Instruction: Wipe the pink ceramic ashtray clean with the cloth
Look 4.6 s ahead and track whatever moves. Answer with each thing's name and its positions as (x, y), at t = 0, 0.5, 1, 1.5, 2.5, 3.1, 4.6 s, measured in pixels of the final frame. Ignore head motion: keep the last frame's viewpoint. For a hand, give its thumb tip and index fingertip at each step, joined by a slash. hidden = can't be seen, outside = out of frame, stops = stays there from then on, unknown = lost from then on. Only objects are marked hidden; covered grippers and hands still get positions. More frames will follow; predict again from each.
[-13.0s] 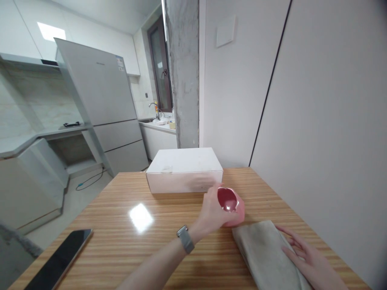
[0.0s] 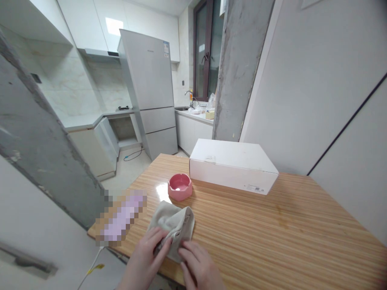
light grey cloth: (171, 228) (174, 259) (174, 262) (168, 265) (175, 262) (202, 261) (202, 258)
left hand: (172, 238)/(173, 246) (167, 230)/(170, 240) (169, 230)/(168, 232) (163, 223)/(163, 227) (144, 207)/(141, 215) (173, 237)/(169, 228) (170, 216)/(168, 216)
right hand: (189, 264)/(176, 253) (184, 231)/(180, 231) (190, 238)/(183, 232) (192, 247)/(194, 250) (237, 258)/(245, 278) (240, 244)/(241, 249) (242, 230)/(238, 231)

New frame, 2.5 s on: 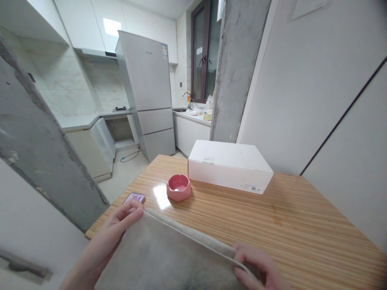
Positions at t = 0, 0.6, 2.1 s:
light grey cloth: (175, 259) (201, 259) (201, 257)
left hand: (145, 207)/(142, 215) (172, 236)/(168, 228) (169, 216)/(167, 217)
right hand: (234, 254)/(243, 273) (237, 242)/(239, 247) (239, 228)/(236, 229)

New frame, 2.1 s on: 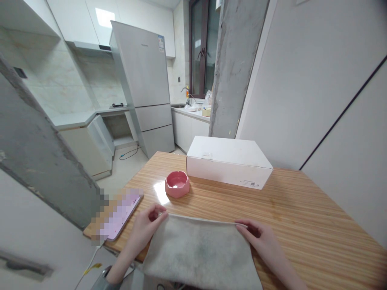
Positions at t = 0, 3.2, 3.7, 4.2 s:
light grey cloth: (200, 253) (192, 244) (162, 229) (165, 228)
left hand: (167, 213)/(166, 214) (174, 260)/(190, 235) (152, 243)/(161, 222) (165, 235)/(167, 212)

